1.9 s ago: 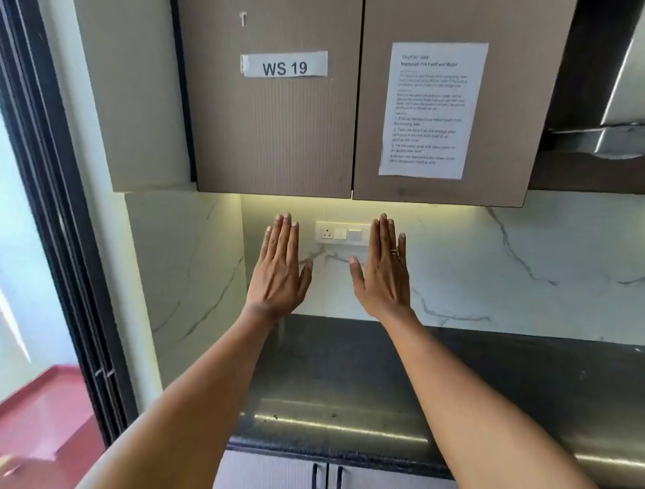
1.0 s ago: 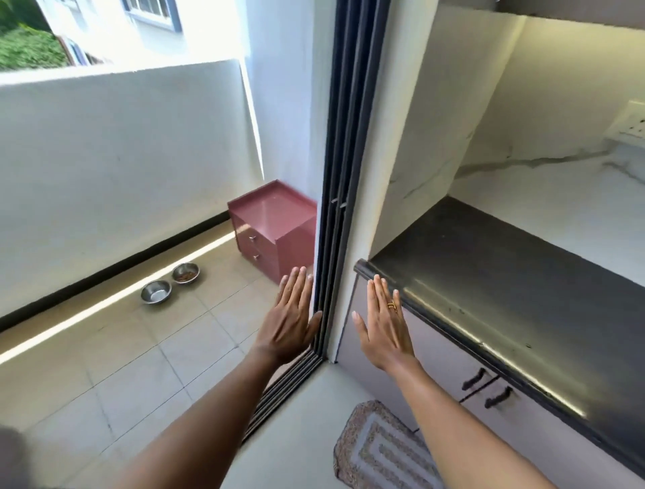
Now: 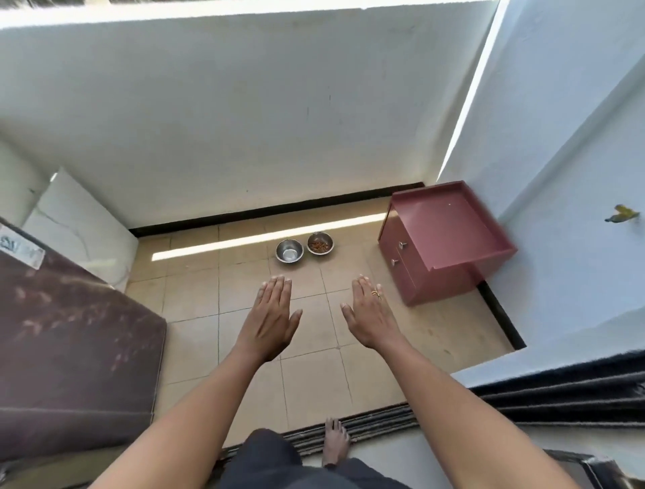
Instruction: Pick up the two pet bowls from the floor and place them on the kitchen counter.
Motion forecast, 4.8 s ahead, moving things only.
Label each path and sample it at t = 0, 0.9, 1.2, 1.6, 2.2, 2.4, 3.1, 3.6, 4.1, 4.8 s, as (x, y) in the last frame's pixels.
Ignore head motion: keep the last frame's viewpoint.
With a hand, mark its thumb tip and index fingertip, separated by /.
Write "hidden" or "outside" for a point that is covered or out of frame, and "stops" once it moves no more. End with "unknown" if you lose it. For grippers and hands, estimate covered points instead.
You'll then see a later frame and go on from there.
steel water bowl: (289, 251) (289, 251) (289, 251) (289, 251) (289, 251) (289, 252) (294, 221) (295, 192) (293, 177) (330, 220)
steel bowl with kibble: (321, 243) (321, 243) (321, 243) (321, 243) (320, 243) (320, 244) (326, 224) (340, 195) (339, 199) (357, 274)
left hand: (298, 311)/(286, 283) (265, 202)/(260, 196) (277, 209)/(271, 207) (290, 242)/(284, 240) (284, 259)/(283, 260) (281, 262)/(282, 261) (281, 225)/(283, 226) (278, 189)/(279, 193) (275, 169)/(271, 168) (312, 200)/(306, 200)
right hand: (345, 303)/(355, 281) (311, 216)/(320, 211) (316, 225)/(322, 222) (322, 244)/(328, 243) (325, 250)/(328, 254) (328, 253)/(328, 253) (336, 229)/(336, 234) (351, 202)/(349, 209) (352, 217)/(346, 216) (368, 311)/(357, 307)

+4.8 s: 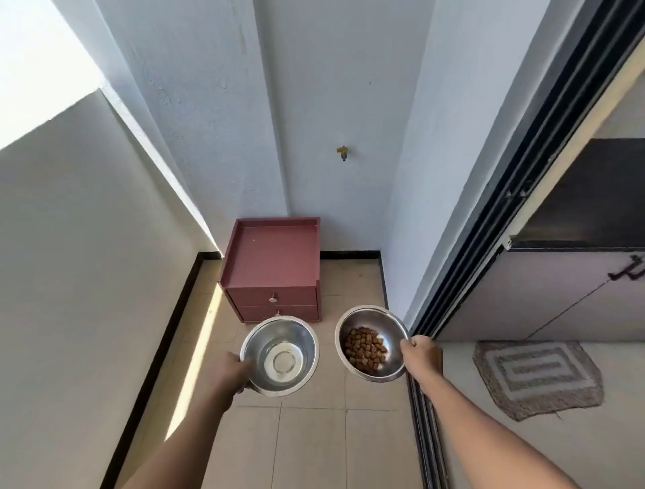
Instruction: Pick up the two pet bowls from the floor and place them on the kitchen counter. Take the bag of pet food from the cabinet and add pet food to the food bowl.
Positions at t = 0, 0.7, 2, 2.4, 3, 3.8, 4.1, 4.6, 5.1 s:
steel water bowl: (279, 356) (439, 311) outside (643, 196) outside (637, 175) stops
steel bowl with kibble: (372, 344) (530, 343) outside outside outside outside outside outside outside
left hand: (248, 370)/(248, 379) (406, 301)/(407, 310) (622, 212)/(615, 220) (618, 189)/(615, 196) (627, 177)/(630, 185) (621, 179)/(625, 186) (624, 179)/(619, 187) outside outside
right hand: (408, 348)/(413, 356) (577, 357)/(578, 371) outside outside outside outside outside outside outside

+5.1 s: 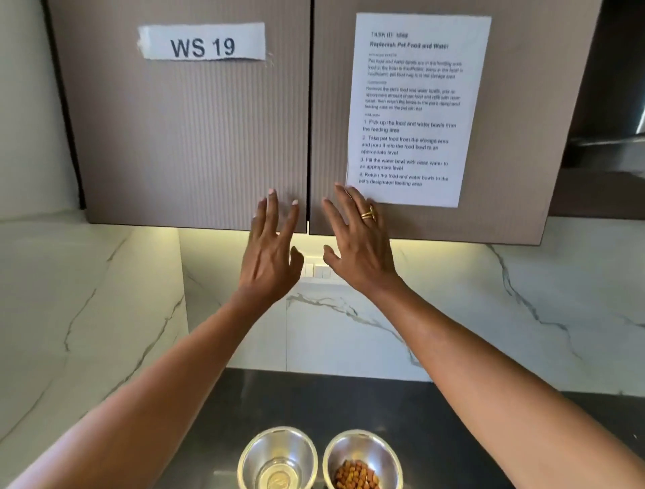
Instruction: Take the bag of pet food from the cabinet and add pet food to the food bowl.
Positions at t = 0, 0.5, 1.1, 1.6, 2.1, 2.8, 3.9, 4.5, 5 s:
brown cabinet door with instruction sheet: (443, 121) (448, 76) (466, 70) (564, 69) outside outside stops
left hand: (291, 249)/(290, 202) (277, 251)/(286, 196) (319, 223)/(315, 196) (578, 232)/(575, 230) outside (482, 276)/(459, 246) (404, 195)/(394, 192) (418, 192)/(402, 182) (454, 193)/(410, 164)
right hand: (330, 246)/(331, 201) (331, 208)/(328, 175) (357, 231)/(355, 179) (551, 332)/outside outside (533, 311)/(537, 290) (456, 158)/(463, 160) (476, 156)/(474, 149) (500, 146)/(492, 160)

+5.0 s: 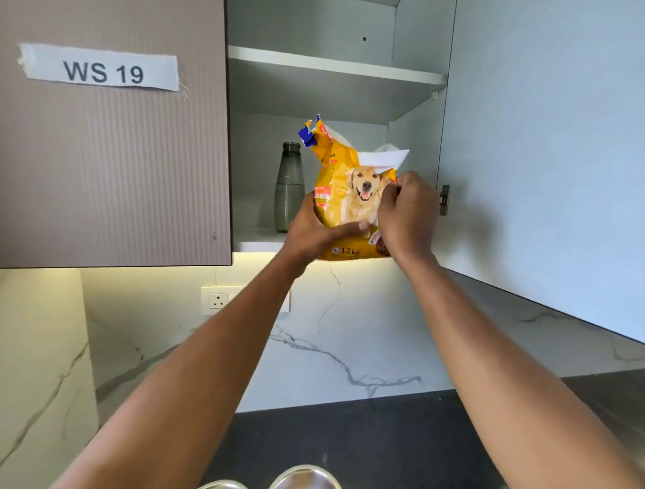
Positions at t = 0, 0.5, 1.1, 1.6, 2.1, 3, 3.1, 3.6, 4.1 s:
yellow pet food bag: (353, 202) (289, 305) outside outside outside outside outside outside outside
left hand: (366, 223)/(329, 195) (306, 339)/(258, 282) outside/(174, 486) outside outside outside outside outside/(255, 485) outside/(256, 481)
right hand: (400, 181)/(396, 193) (338, 286)/(341, 295) (278, 481)/(259, 441) outside outside outside outside outside outside

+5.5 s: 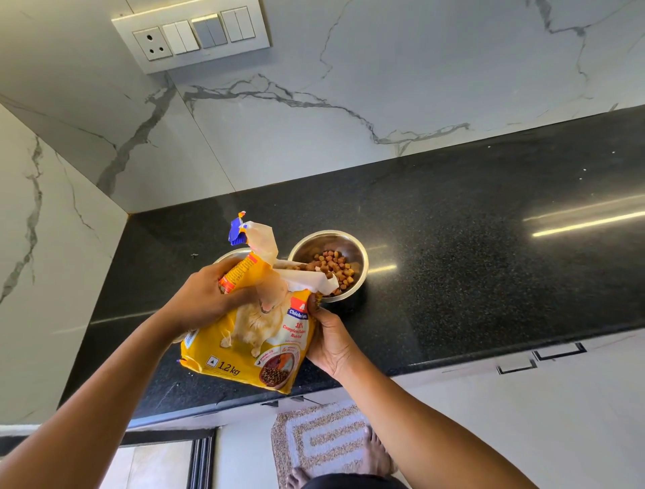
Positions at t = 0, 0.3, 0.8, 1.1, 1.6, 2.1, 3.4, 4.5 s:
yellow pet food bag: (255, 320) (254, 318) (250, 312) (247, 310) stops
left hand: (265, 285)/(259, 257) (267, 283)/(258, 255) (262, 281)/(253, 253) (261, 280)/(256, 253) (263, 274)/(257, 249) (267, 273)/(255, 249) (256, 268)/(250, 244) (250, 275)/(249, 249)
right hand: (309, 302)/(290, 294) (310, 302)/(289, 293) (302, 297)/(284, 291) (302, 298)/(285, 291) (299, 298)/(280, 291) (300, 296)/(279, 289) (302, 289)/(282, 286) (302, 290)/(281, 287)

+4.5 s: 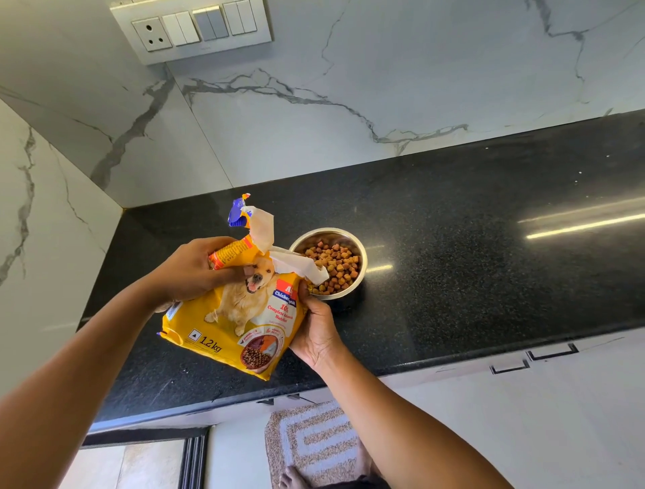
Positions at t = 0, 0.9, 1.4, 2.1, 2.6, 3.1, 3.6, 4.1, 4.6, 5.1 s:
yellow pet food bag: (244, 302) (243, 302) (243, 302) (240, 309) (242, 324) (192, 314) (85, 284) outside hidden outside
left hand: (249, 270)/(248, 244) (254, 267)/(253, 244) (257, 267)/(256, 242) (242, 278)/(246, 251) (226, 309)/(226, 292) (142, 322)/(143, 286) outside unknown
right hand: (300, 287)/(279, 284) (302, 287)/(278, 283) (302, 288)/(277, 286) (301, 288)/(277, 285) (295, 290)/(282, 283) (234, 278)/(227, 266) (172, 216)/(137, 204) unknown

